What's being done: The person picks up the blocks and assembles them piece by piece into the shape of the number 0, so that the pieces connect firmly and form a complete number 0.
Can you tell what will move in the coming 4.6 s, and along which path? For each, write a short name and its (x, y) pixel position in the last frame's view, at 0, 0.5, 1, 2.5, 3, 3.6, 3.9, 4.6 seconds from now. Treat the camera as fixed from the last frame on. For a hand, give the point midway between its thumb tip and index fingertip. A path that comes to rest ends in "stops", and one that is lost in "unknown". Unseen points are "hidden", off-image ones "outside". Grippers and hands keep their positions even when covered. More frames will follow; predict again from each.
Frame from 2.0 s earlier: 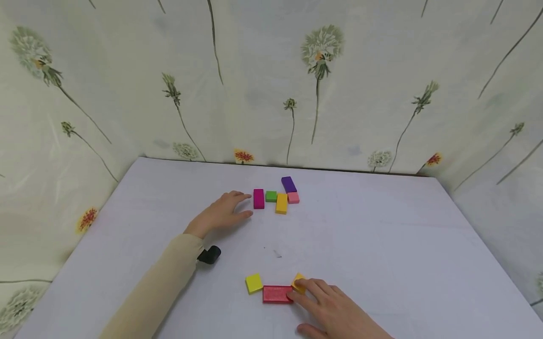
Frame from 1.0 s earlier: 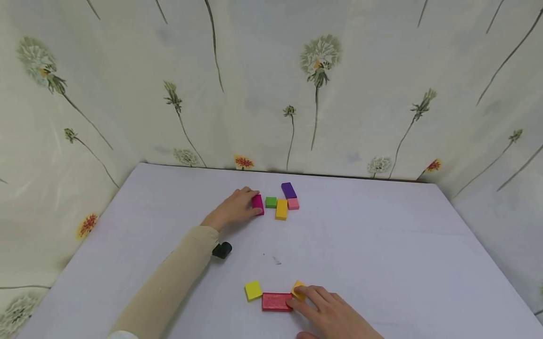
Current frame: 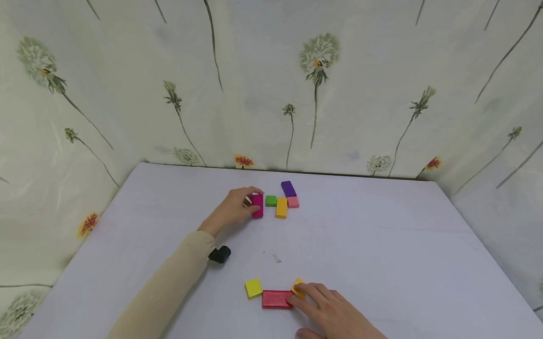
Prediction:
magenta rectangular block: (257, 206) (256, 208) (252, 216) (251, 248) (252, 253) (251, 257) (253, 259) (254, 263)
left hand: (272, 200) (270, 202) (265, 211) (266, 239) (267, 244) (265, 247) (266, 249) (268, 253)

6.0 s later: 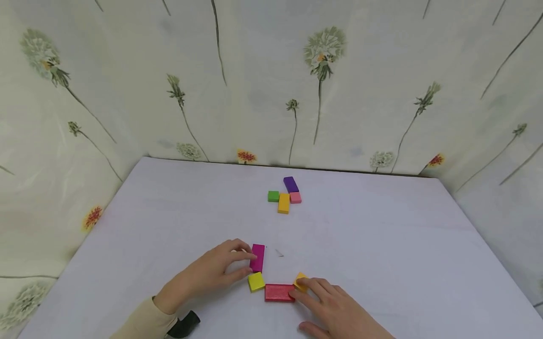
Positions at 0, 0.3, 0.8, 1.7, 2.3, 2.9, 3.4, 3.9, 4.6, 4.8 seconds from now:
left hand: (265, 264) (271, 287) (275, 300) stops
right hand: (301, 305) (301, 305) (301, 304) (307, 288) (321, 237) (305, 215) (298, 203) (293, 199) (295, 206) (294, 206)

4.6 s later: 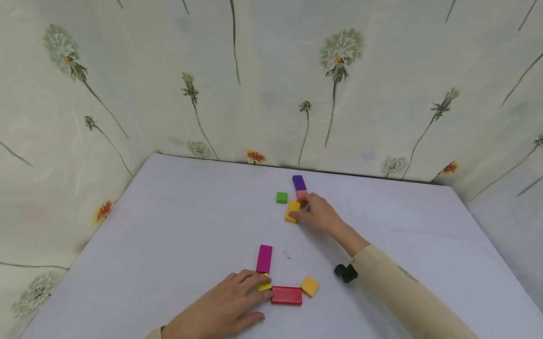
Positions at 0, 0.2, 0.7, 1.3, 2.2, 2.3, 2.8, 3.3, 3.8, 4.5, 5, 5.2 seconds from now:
orange-yellow rectangular block: (293, 212) (293, 212) (292, 213) (300, 213) (308, 224) (309, 228) (312, 240) (313, 251) (313, 255) (311, 256) (311, 260) (311, 261)
right hand: (304, 208) (303, 208) (303, 207) (310, 207) (318, 217) (318, 219) (321, 232) (322, 241) (321, 247) (320, 249) stops

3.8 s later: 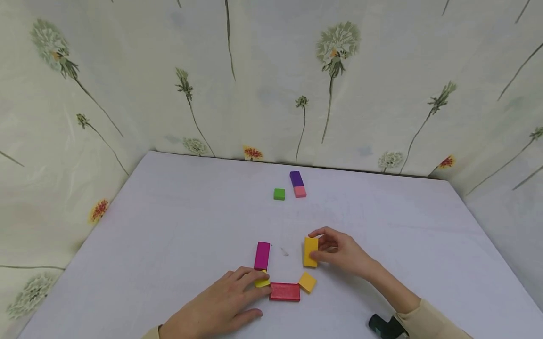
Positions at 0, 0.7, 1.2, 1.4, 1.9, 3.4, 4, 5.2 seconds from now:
left hand: (280, 300) (279, 299) (280, 299) (280, 299) (280, 299) (280, 299) (282, 292) (275, 219)
right hand: (319, 244) (318, 245) (317, 248) (317, 249) (317, 249) (305, 299) stops

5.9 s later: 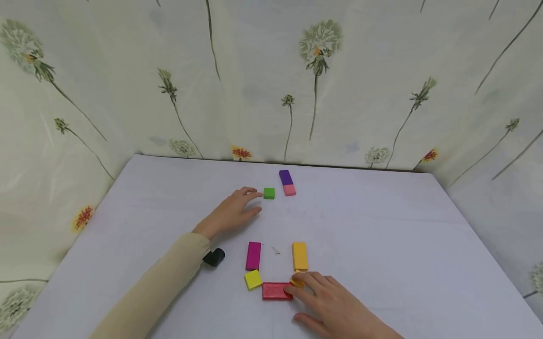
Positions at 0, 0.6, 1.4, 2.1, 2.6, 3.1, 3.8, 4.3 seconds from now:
green square block: (269, 193) (269, 193) (268, 195) (267, 198) (265, 198) (261, 204) (259, 224) (259, 229)
left hand: (273, 202) (277, 194) (281, 194) (280, 197) (278, 196) (274, 202) (271, 219) (272, 224)

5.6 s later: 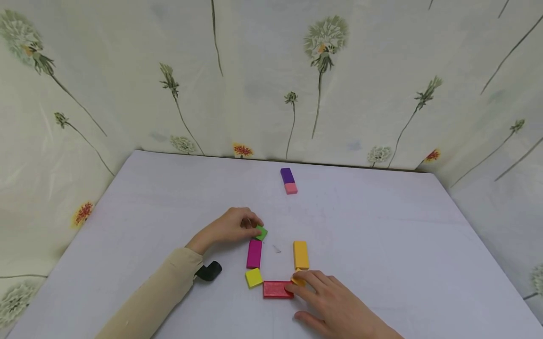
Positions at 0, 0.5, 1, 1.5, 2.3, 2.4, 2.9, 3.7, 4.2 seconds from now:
left hand: (273, 228) (264, 232) (262, 248) (270, 287) (270, 299) stops
right hand: (299, 297) (299, 298) (299, 297) (299, 299) (299, 299) (299, 299) (299, 298) (301, 290) (313, 253)

